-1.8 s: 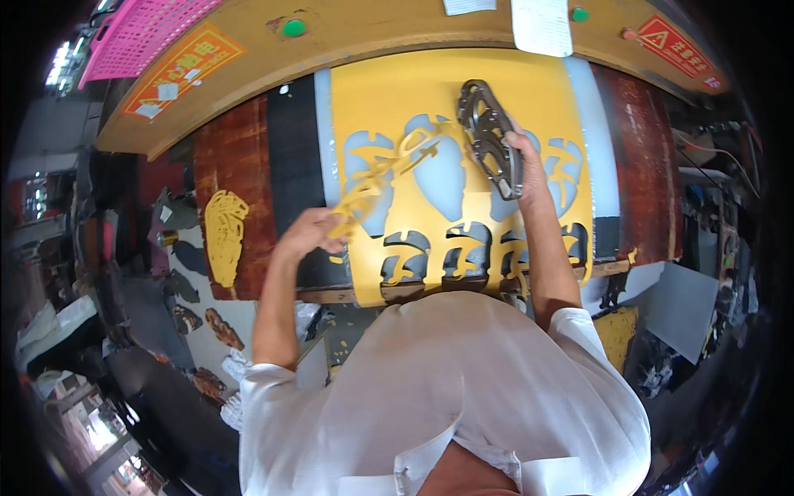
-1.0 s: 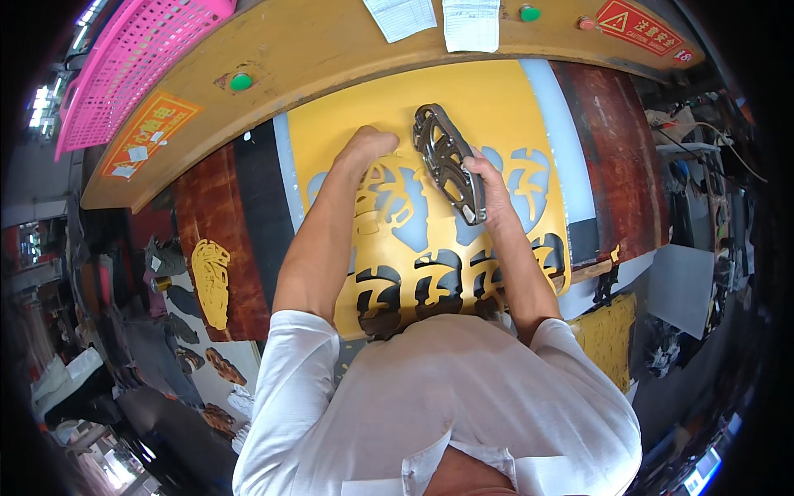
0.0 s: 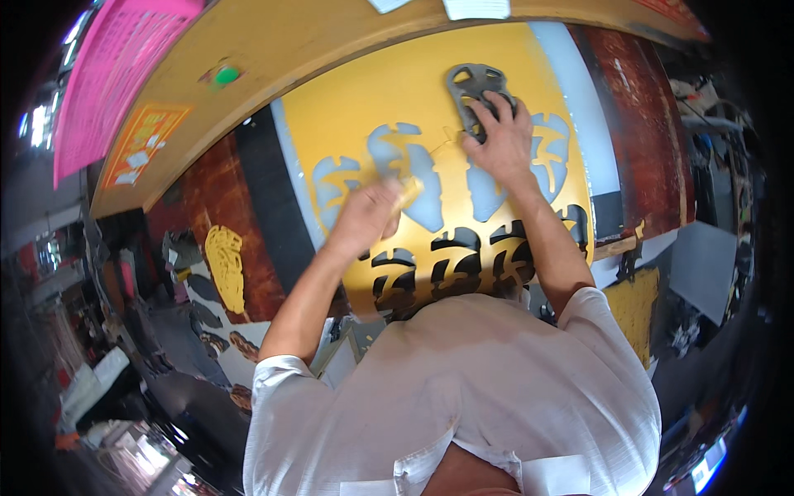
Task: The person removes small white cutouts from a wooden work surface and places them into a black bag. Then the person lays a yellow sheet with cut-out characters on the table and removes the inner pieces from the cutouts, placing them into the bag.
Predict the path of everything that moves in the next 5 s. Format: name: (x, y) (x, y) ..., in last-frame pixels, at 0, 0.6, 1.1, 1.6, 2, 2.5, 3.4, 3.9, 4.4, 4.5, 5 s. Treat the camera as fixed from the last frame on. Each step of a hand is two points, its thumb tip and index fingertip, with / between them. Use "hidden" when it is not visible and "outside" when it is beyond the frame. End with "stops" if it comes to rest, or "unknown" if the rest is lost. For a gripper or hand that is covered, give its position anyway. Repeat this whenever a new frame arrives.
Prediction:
yellow cut-out shoe upper: (403, 192) (375, 200) (383, 207) (389, 207) (397, 202) (393, 214) (388, 217) (332, 197) (323, 193) (318, 208) (231, 257)
left hand: (397, 181)/(408, 205) (365, 193)/(380, 181) (375, 207)/(383, 203) (384, 210)/(392, 207) (389, 223)/(381, 197) (383, 217)/(382, 207) (369, 205)/(373, 196) (289, 192)/(303, 175) (319, 228)/(332, 214) (310, 237)/(323, 226) (230, 286)/(238, 288)
right hand: (470, 135)/(474, 104) (379, 214)/(366, 190) (398, 240)/(389, 218) (400, 234)/(401, 222) (411, 199)/(412, 180) (386, 208)/(381, 190) (389, 224)/(390, 212) (362, 243)/(360, 192) (320, 143)/(308, 155) (297, 160)/(301, 171) (262, 249)/(278, 253)

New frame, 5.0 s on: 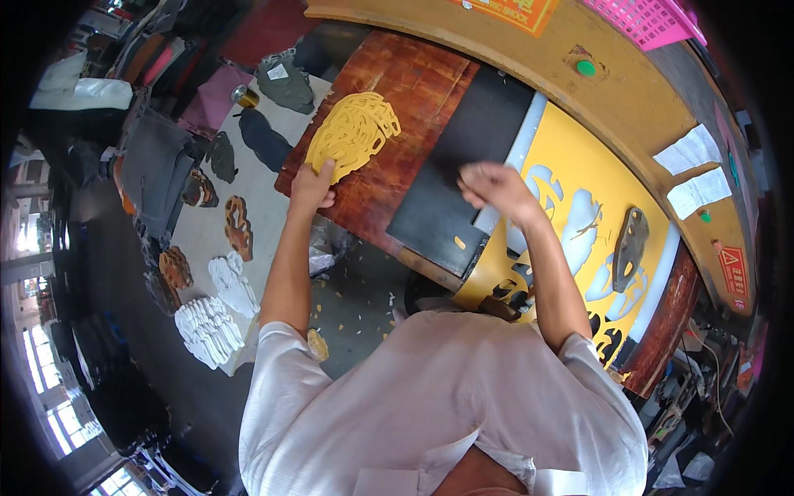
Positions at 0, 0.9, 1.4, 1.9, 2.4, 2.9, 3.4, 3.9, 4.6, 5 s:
dark metal cutting die: (630, 248) (625, 240) (627, 246) (624, 284) (615, 304) (650, 282) (641, 258) stops
large yellow sheet with cutouts: (581, 238) (581, 238) (573, 248) (574, 253) (560, 257) (568, 251) (565, 242) (567, 183) (582, 190) (584, 215)
sliding wooden press table with cutting mats: (527, 208) (527, 208) (527, 208) (527, 208) (527, 208) (527, 208) (530, 231) (527, 180) (526, 161) (550, 214)
left hand: (332, 156)/(325, 166) (576, 280)/(573, 257) (577, 276)/(568, 256) (583, 271)/(567, 269) (552, 325)/(537, 323) (496, 231)/(496, 223) (475, 260)/(464, 241) (519, 144)/(510, 131) (532, 137)/(525, 126) (522, 160)/(511, 143)
right hand: (464, 171)/(464, 187) (602, 245)/(623, 232) (612, 256)/(626, 238) (610, 298)/(626, 281) (597, 314)/(614, 302) (638, 291)/(651, 281) (656, 297)/(659, 296) (686, 226)/(697, 229) (649, 244)/(649, 247) (646, 276)/(646, 277)

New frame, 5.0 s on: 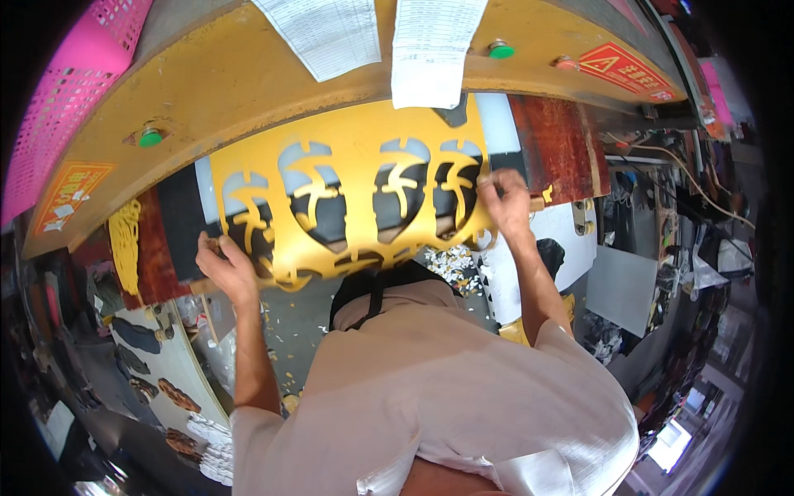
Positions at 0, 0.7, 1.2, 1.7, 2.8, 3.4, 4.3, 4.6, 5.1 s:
dark metal cutting die: (452, 109) (496, 167) (510, 166) (511, 167) (466, 203) (460, 238) stops
large yellow sheet with cutouts: (352, 180) (359, 208) stops
yellow cut-out shoe upper: hidden hidden (492, 183) (459, 217) (290, 282) (321, 333) (270, 350) (241, 351) (229, 359)
sliding wooden press table with cutting mats: (347, 186) (344, 204) stops
left hand: (224, 234)/(208, 228) (460, 239)/(449, 229) (460, 204)/(457, 201) (443, 205)/(414, 203) (265, 262)/(282, 244) (299, 263)/(325, 270) (226, 315)/(248, 304) (183, 318)/(207, 300) (198, 321)/(201, 305)
right hand: (480, 177)/(485, 172) (492, 172)/(487, 155) (514, 157)/(500, 152) (524, 160)/(503, 145) (459, 235)/(468, 207) (313, 283)/(312, 259) (386, 209)/(383, 210) (312, 302)/(272, 284) (250, 360)/(248, 352)

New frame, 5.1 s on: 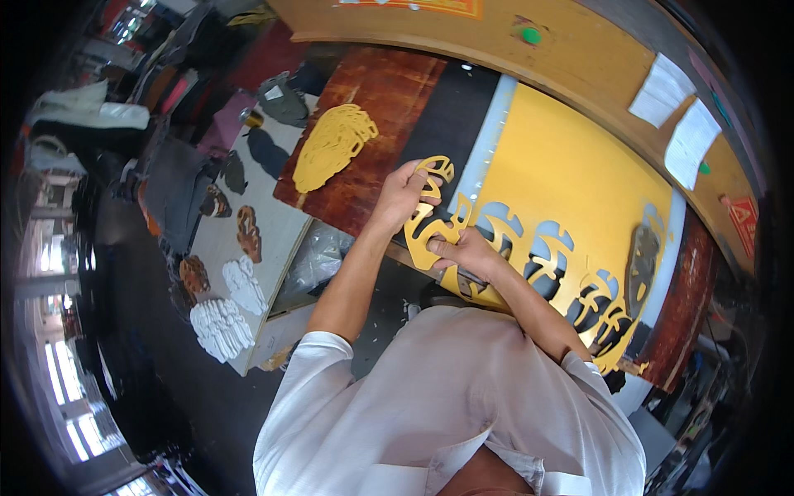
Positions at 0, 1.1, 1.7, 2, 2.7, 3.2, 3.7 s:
dark metal cutting die: (641, 267) (651, 241) (653, 209) (628, 187) hidden hidden hidden
large yellow sheet with cutouts: (564, 226) (564, 226) (564, 226) (564, 226) (560, 206) (557, 221) (566, 201)
yellow cut-out shoe upper: (434, 217) (357, 106) stops
sliding wooden press table with cutting mats: (524, 205) (524, 205) (524, 205) (524, 205) (533, 200) (520, 194) (527, 176)
left hand: (427, 169)/(435, 163) (604, 228)/(613, 199) (586, 319)/(594, 314) (533, 229)/(538, 229) (511, 213)/(505, 208) (525, 205)/(521, 199) (537, 200)/(533, 198)
right hand: (430, 242)/(424, 238) (640, 255)/(656, 243) (638, 227)/(658, 211) (613, 208)/(629, 185) (672, 272)/(685, 271) (611, 269)/(612, 270) (619, 260)/(618, 266)

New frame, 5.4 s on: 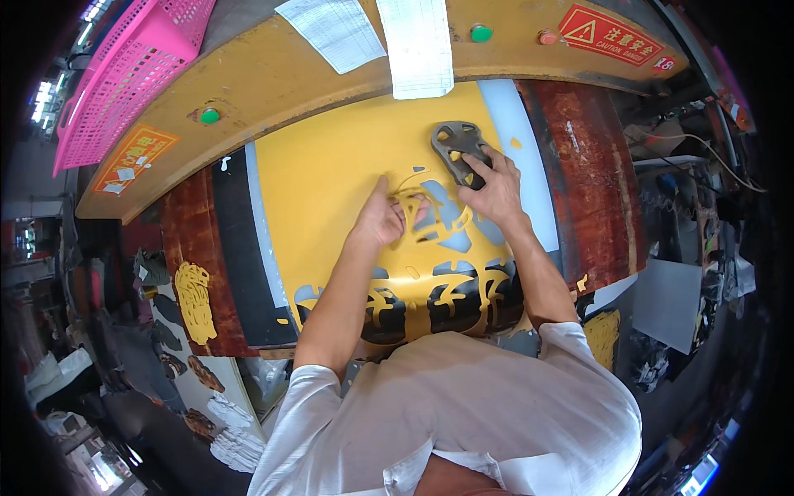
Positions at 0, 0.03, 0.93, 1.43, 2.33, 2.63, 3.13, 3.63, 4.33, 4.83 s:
dark metal cutting die: (464, 155) (465, 155) (469, 157) (473, 165) (473, 165) (473, 165) (473, 165) (465, 160) (465, 180) (296, 200)
yellow cut-out shoe upper: (416, 213) (416, 217) (363, 225) (350, 262) (312, 292) (315, 295) (239, 312) (194, 296) stops
left hand: (384, 173)/(412, 187) (387, 171)/(416, 187) (339, 205)/(364, 199) (339, 244)/(347, 246) (291, 265)/(306, 255) (302, 260)/(311, 261) (206, 295)/(217, 287) (194, 266)/(183, 257) (431, 314)/(440, 288) (274, 279)/(275, 270)
right hand: (461, 184)/(465, 156) (464, 187)/(468, 159) (474, 151)/(477, 140) (336, 240)/(333, 227) (303, 284)/(309, 269) (307, 286)/(313, 280) (373, 251)/(379, 244) (449, 205)/(470, 176) (452, 180)/(471, 163) (292, 231)/(298, 195)

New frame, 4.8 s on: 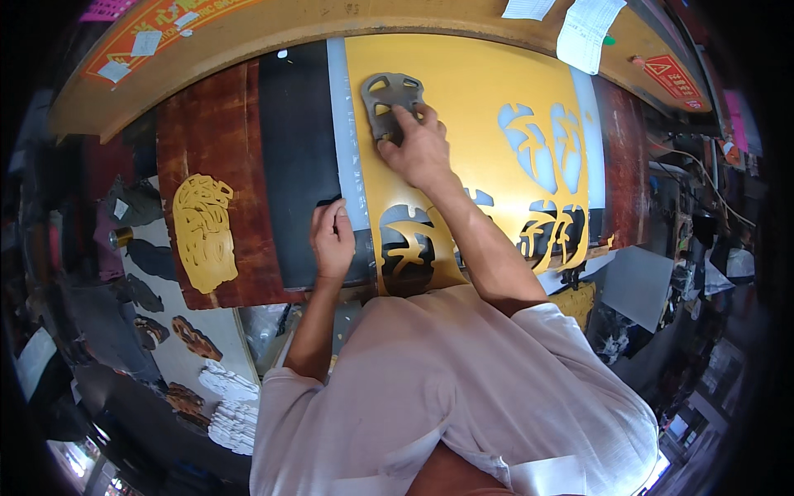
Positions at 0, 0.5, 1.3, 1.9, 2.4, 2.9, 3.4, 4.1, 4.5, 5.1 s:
dark metal cutting die: (395, 117) (390, 119) hidden hidden (384, 39) (384, 39) (389, 103) (466, 77) (500, 117) (611, 221)
large yellow sheet with cutouts: (469, 155) (469, 155) (469, 155) (444, 92) (464, 84) (467, 132) stops
sliding wooden press table with cutting mats: (422, 159) (422, 159) (409, 92) (403, 101) (413, 105) (420, 134) (426, 138) stops
left hand: (340, 210)/(342, 199) (355, 213)/(348, 199) (328, 89)/(321, 104) (319, 92)/(319, 91) (324, 97)/(343, 121) (357, 152)/(379, 174) (377, 121)/(373, 104) (401, 158)/(390, 157) (396, 142)/(372, 121) (388, 151)/(381, 127)
right hand: (383, 151)/(396, 113) (373, 164)/(388, 116) (582, 52)/(591, 42) (449, 97)/(455, 95) (463, 92)/(471, 77) (399, 157)/(392, 131) (382, 152)/(383, 110) (479, 81)/(464, 64) (507, 128)/(509, 104) (628, 242)/(623, 216)

